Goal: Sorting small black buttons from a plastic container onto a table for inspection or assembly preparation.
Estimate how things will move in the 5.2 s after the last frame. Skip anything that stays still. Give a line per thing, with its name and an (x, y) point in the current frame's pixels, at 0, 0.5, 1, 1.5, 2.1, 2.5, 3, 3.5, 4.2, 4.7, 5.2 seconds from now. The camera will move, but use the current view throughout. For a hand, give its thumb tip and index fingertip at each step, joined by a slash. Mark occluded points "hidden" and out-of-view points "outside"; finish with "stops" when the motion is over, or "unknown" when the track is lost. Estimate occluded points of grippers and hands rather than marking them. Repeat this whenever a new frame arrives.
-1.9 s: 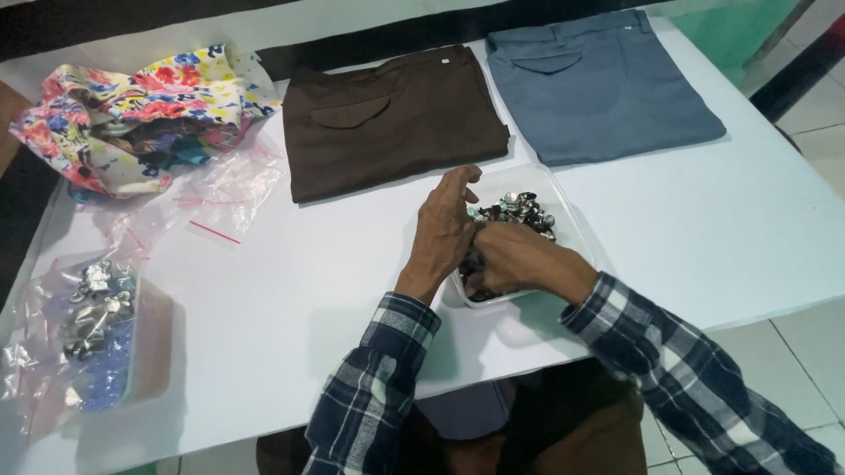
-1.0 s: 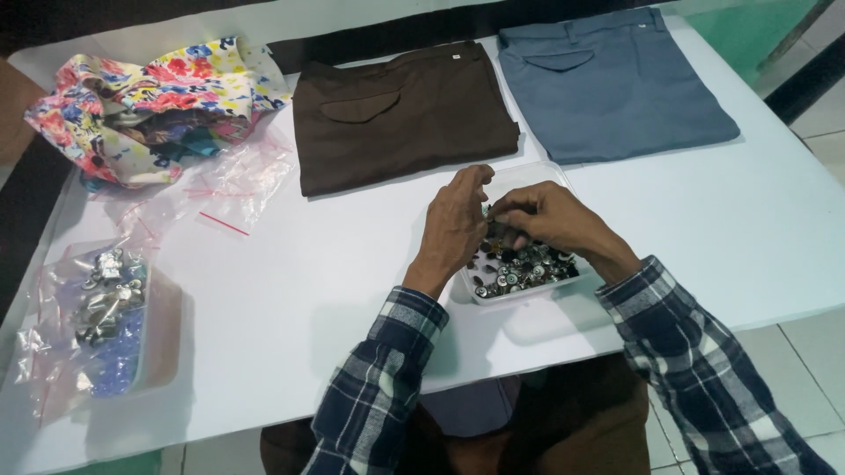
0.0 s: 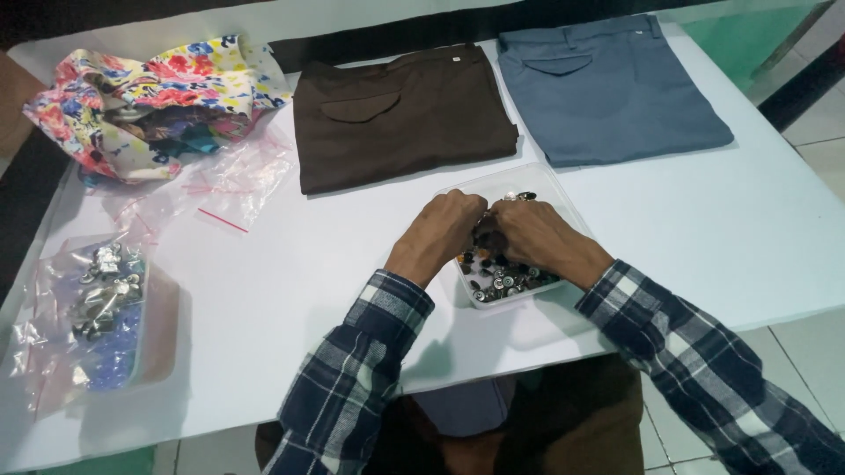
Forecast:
small dark buttons: hidden hidden (494, 199) (497, 200) (495, 199) (367, 241) (386, 244) (384, 246) (376, 248) stops
left hand: (460, 233)/(474, 212) (465, 214)/(484, 202) (475, 205)/(494, 196) (483, 206)/(494, 197) (484, 210)/(491, 197) (356, 253)/(355, 238) (370, 253)/(370, 236) (368, 255)/(371, 236) (359, 242)/(361, 223) (456, 219)/(460, 207) (483, 239)/(487, 240)
right hand: (498, 235)/(498, 233) (505, 242)/(506, 243) (495, 208)/(492, 202) (501, 202)/(492, 189) (498, 194)/(490, 184) (368, 241)/(357, 234) (384, 247)/(376, 240) (382, 253)/(376, 239) (382, 249)/(376, 222) (510, 212)/(501, 208) (533, 228)/(520, 224)

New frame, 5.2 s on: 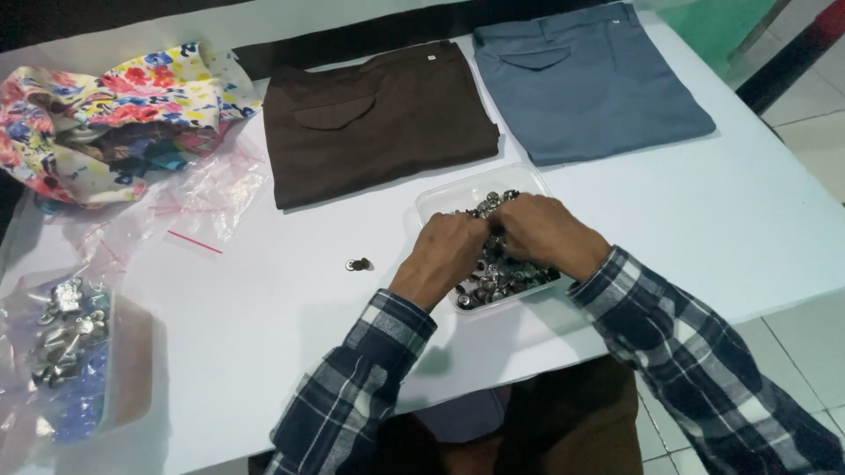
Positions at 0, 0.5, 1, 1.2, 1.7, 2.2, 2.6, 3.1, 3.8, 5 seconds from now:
small dark buttons: hidden hidden (481, 207) (480, 212) (478, 211) (473, 210) (469, 209) (465, 207) (470, 212) (461, 206)
left hand: (467, 247)/(471, 247) (470, 243)/(481, 225) (472, 240)/(483, 220) (473, 230)/(485, 211) (469, 223)/(473, 220) (463, 216)/(468, 216) (456, 218)/(464, 201) (460, 214)/(472, 205) (459, 216)/(473, 207) (459, 208)/(470, 196)
right hand: (517, 234)/(504, 230) (504, 261)/(496, 254) (501, 232)/(488, 230) (491, 227)/(485, 216) (490, 232)/(484, 227) (507, 243)/(493, 241) (490, 251)/(485, 244) (489, 257)/(482, 248) (488, 239)/(471, 226) (491, 241)/(481, 236)

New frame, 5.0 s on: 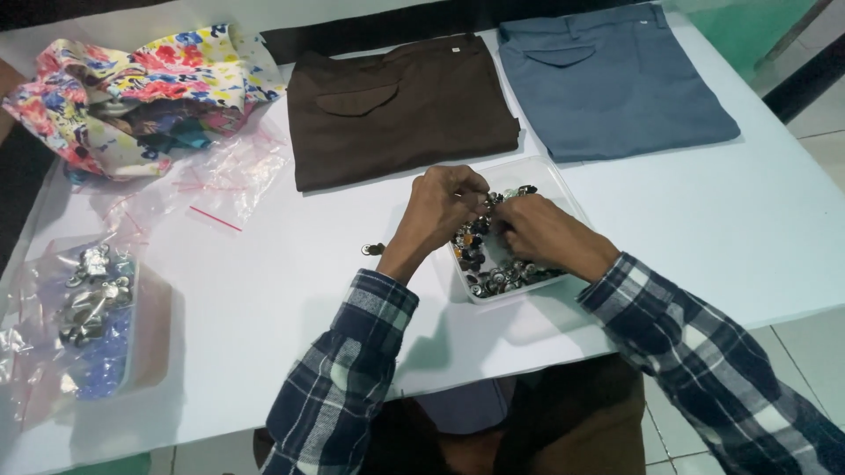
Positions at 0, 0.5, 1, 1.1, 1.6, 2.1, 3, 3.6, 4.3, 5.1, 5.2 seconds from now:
small dark buttons: (482, 197) (479, 193) (480, 195) (481, 195) (476, 189) (480, 190) (484, 195) (434, 202) (367, 263) stops
left hand: (479, 199)/(491, 188) (479, 194)/(488, 181) (480, 196)/(489, 185) (481, 196)/(489, 185) (475, 191)/(484, 178) (479, 192)/(487, 180) (483, 196)/(491, 185) (430, 209)/(431, 181) (356, 268)/(362, 252) (363, 269)/(352, 242) (365, 269)/(350, 242)
right hand: (509, 234)/(499, 229) (487, 257)/(485, 257) (501, 240)/(489, 237) (501, 239)/(486, 235) (464, 271)/(466, 270) (495, 246)/(485, 246) (504, 223)/(497, 218) (433, 209)/(427, 193) (374, 269)/(363, 261) (379, 267)/(380, 244) (380, 264)/(383, 242)

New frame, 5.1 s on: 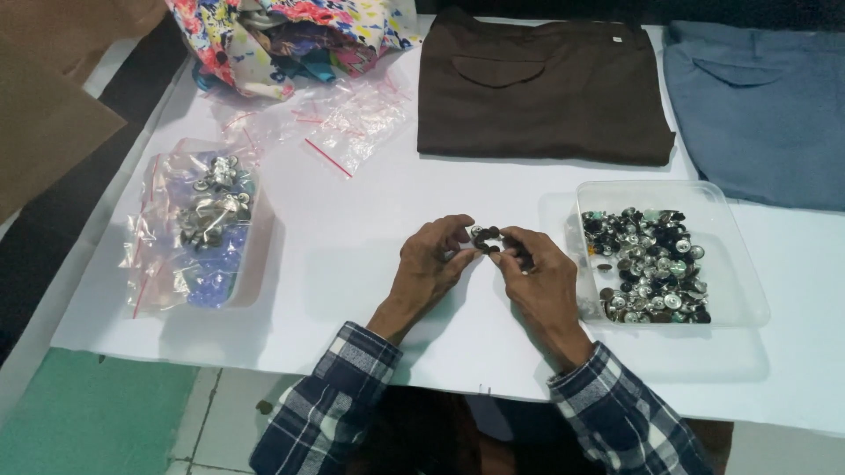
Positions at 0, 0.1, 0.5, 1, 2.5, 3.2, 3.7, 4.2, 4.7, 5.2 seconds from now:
small dark buttons: hidden hidden hidden hidden (668, 227) (629, 204) (639, 203) (634, 199) stops
left hand: (475, 253)/(472, 222) (478, 253)/(471, 221) (476, 252)/(470, 222) (474, 250)/(469, 221) (665, 234)/(675, 225) (621, 212)/(640, 201) (631, 210)/(648, 194) (627, 206)/(643, 188) stops
right hand: (498, 256)/(504, 232) (498, 253)/(507, 230) (497, 255)/(510, 225) (500, 253)/(511, 223) (669, 237)/(667, 230) (672, 262)/(647, 255) (660, 248)/(640, 243) (629, 254)/(625, 245) (649, 247)/(640, 234) (628, 236)/(619, 232)

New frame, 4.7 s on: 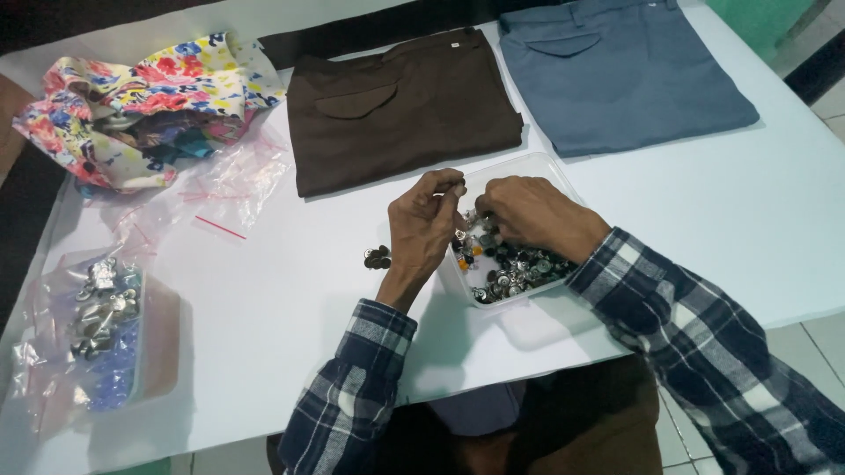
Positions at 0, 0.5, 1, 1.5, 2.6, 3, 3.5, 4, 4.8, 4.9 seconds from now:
right hand: (502, 223)/(495, 214) (482, 220)/(478, 218) (482, 237)/(481, 233) (490, 221)/(475, 223) (488, 222)/(472, 219) (484, 219)/(470, 201) (477, 218)/(465, 219) (482, 242)/(467, 241) (475, 215)/(464, 213) (477, 212)/(466, 207)

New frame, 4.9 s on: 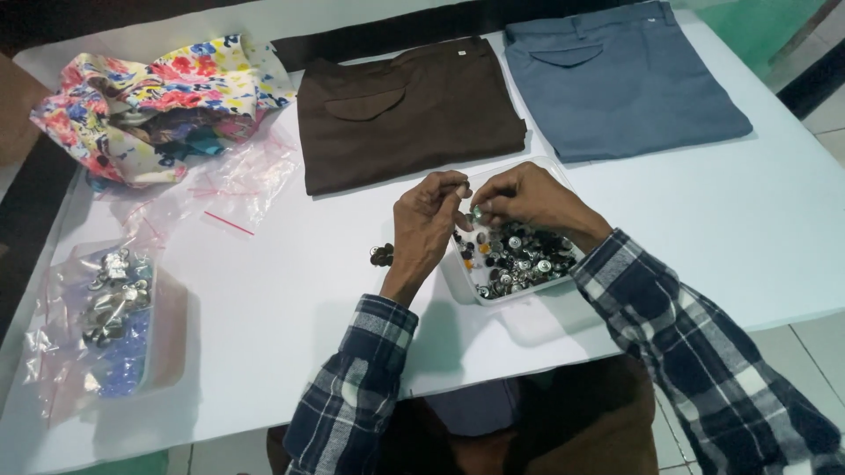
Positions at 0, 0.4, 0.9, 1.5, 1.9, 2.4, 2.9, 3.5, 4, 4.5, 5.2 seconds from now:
right hand: (483, 211)/(471, 207) (507, 226)/(487, 234) (488, 218)/(464, 216) (507, 211)/(504, 207) (496, 210)/(489, 209) (493, 220)/(481, 218) (488, 215)/(471, 205) (496, 219)/(487, 220) (497, 220)/(483, 222) (494, 223)/(484, 213) (488, 206)/(487, 207)

